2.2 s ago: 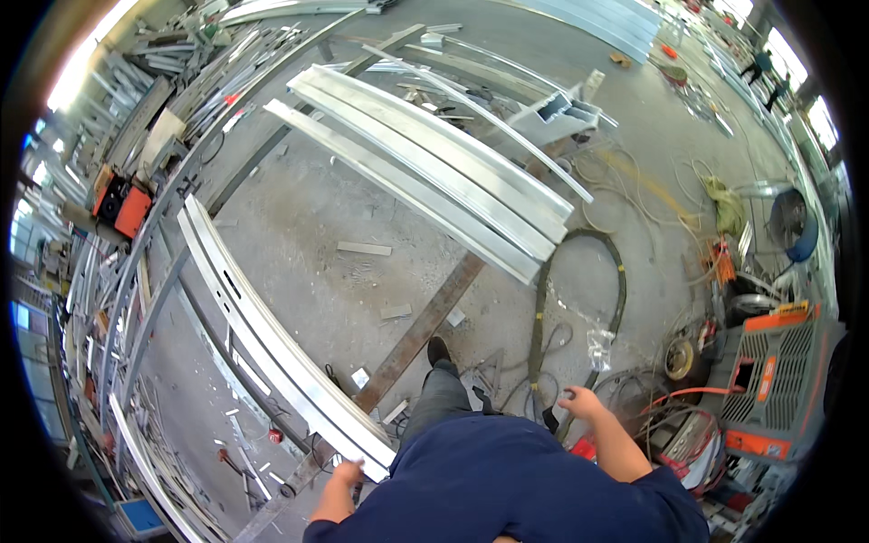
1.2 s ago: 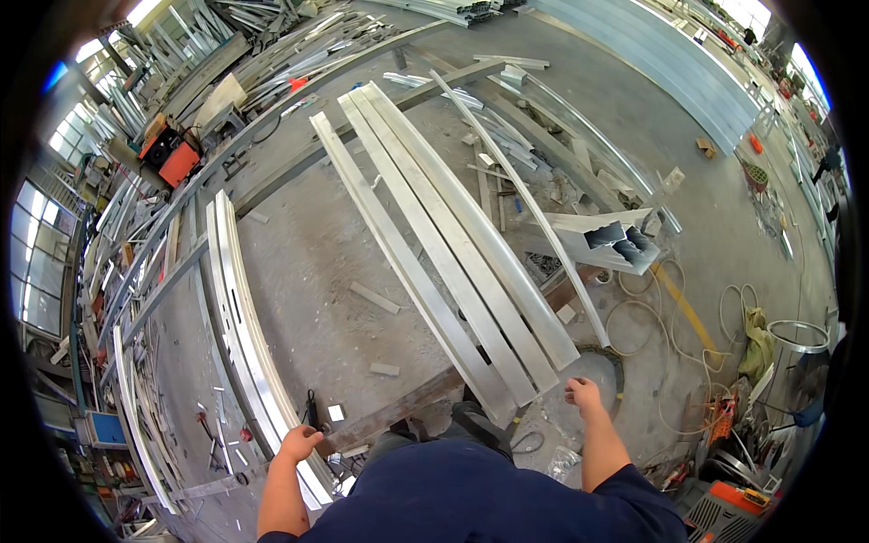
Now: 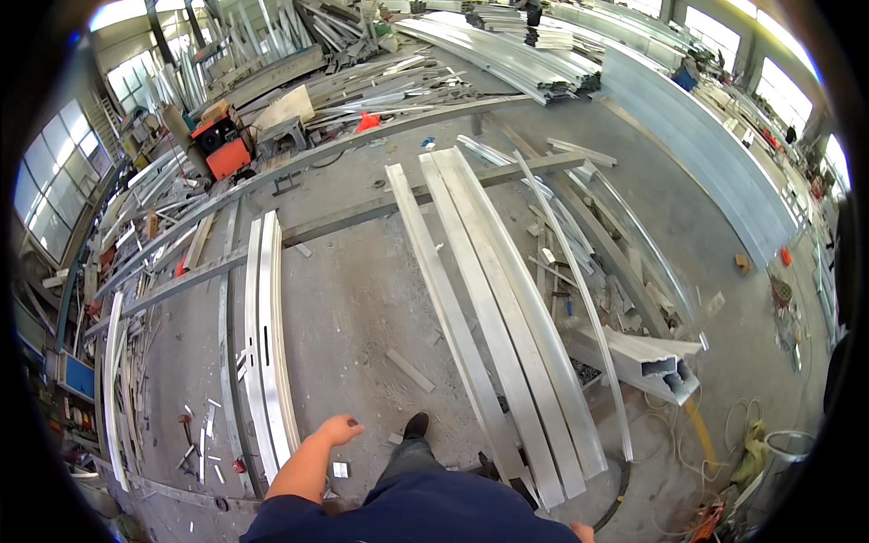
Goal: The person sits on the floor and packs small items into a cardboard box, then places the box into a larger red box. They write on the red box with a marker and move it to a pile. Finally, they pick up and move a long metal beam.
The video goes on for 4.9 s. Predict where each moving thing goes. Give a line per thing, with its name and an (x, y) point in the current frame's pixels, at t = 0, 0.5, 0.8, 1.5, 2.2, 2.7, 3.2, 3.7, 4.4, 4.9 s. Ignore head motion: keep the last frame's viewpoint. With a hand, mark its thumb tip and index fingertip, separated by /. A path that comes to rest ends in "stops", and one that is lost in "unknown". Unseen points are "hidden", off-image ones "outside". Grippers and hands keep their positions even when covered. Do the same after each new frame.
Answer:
bundle of slotted silver metal beams: (263, 350) (263, 350) (263, 350) (263, 350) (263, 350) (263, 350) (281, 356) (266, 354) (201, 349) (181, 354)
left hand: (365, 429)/(356, 425) (345, 460)/(341, 467) (365, 503)/(366, 511) (348, 497)/(346, 505) (274, 441)/(276, 451) (249, 425)/(255, 437) (271, 375)/(282, 386) (265, 366)/(278, 380) (194, 349)/(204, 362) (175, 350)/(184, 362)
right hand: (570, 516)/(570, 518) (580, 435)/(583, 431) (570, 412)/(572, 407) (553, 458)/(557, 454) (402, 375)/(414, 375) (321, 321)/(338, 333) (309, 331)/(314, 351) (293, 336)/(291, 348) (224, 334)/(220, 345) (199, 358)/(200, 354)

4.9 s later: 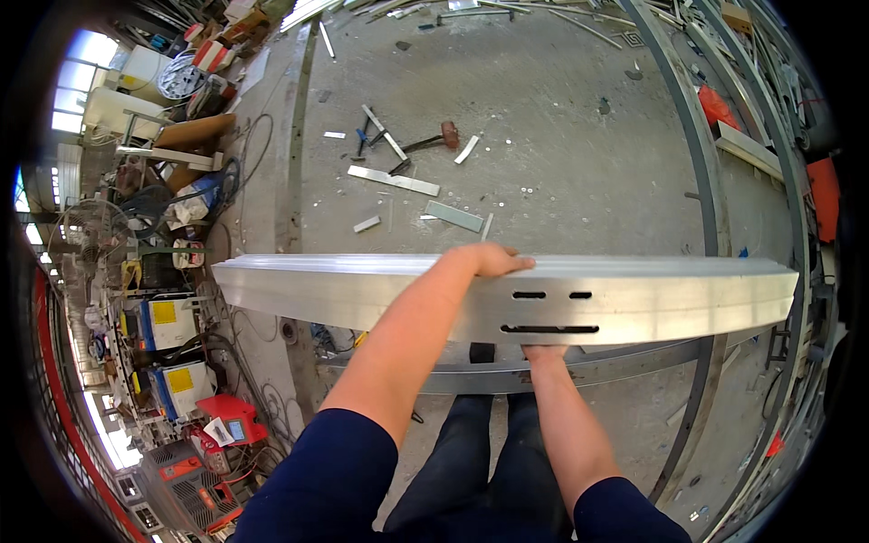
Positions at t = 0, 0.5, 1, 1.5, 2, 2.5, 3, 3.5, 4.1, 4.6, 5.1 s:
bundle of slotted silver metal beams: (523, 299) (518, 192) outside stops
left hand: (536, 266)/(515, 255) (512, 207)/(487, 213) (400, 413)/(388, 406) (435, 493)/(430, 490) outside outside outside/(581, 539) outside outside outside/(570, 538) outside
right hand: (524, 313)/(538, 298) (556, 254)/(532, 247) (577, 428)/(587, 432) (613, 305)/(614, 307) (600, 344)/(609, 340) (472, 451)/(480, 434) (390, 459)/(400, 442) (431, 419)/(441, 401) (467, 414)/(477, 399) (393, 460)/(400, 446) (380, 469)/(380, 458)

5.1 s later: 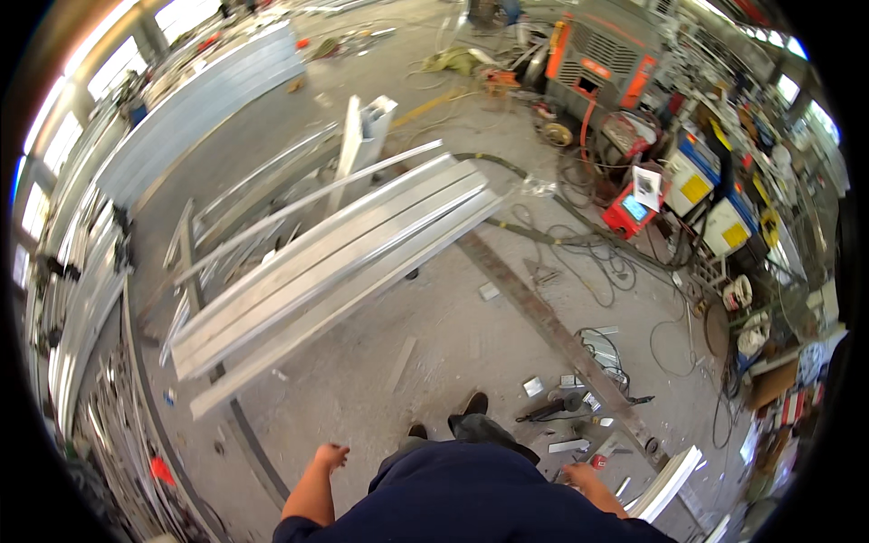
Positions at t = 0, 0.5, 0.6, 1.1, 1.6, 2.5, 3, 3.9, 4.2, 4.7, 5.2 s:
left hand: (349, 449)/(344, 453) (377, 385)/(369, 387) (380, 352)/(373, 356) (426, 233)/(421, 237) (434, 271)/(427, 278) (505, 250)/(496, 263) (486, 175)/(468, 186) (526, 163)/(531, 171) (559, 158)/(565, 167) (535, 175)/(540, 181) (478, 144)/(481, 155)
right hand: (563, 470)/(566, 471) (587, 363)/(588, 370) (591, 358)/(592, 365) (582, 368)/(580, 383) (601, 287)/(596, 299) (623, 213)/(622, 222) (619, 166)/(622, 174) (502, 75)/(504, 78) (479, 75)/(481, 79) (495, 71)/(495, 75) (523, 85)/(526, 88)

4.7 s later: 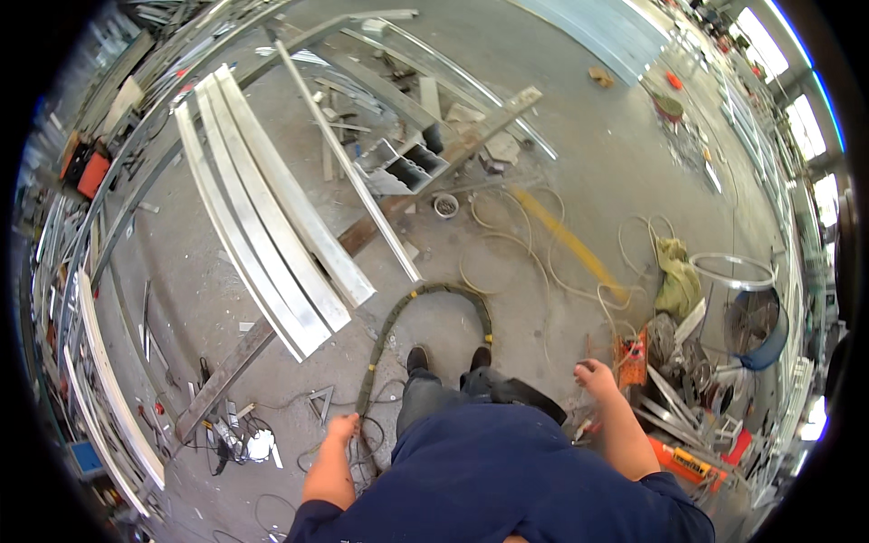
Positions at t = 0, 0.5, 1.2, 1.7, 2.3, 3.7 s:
left hand: (358, 414)/(356, 418) (389, 337)/(380, 341) (495, 272)/(481, 280) (579, 114)/(567, 117) (573, 119)/(568, 132) (514, 20)/(515, 27)
right hand: (576, 372)/(577, 368) (581, 412)/(579, 416) (660, 270)/(656, 272) (674, 221)/(673, 227) (647, 87)/(646, 91) outside

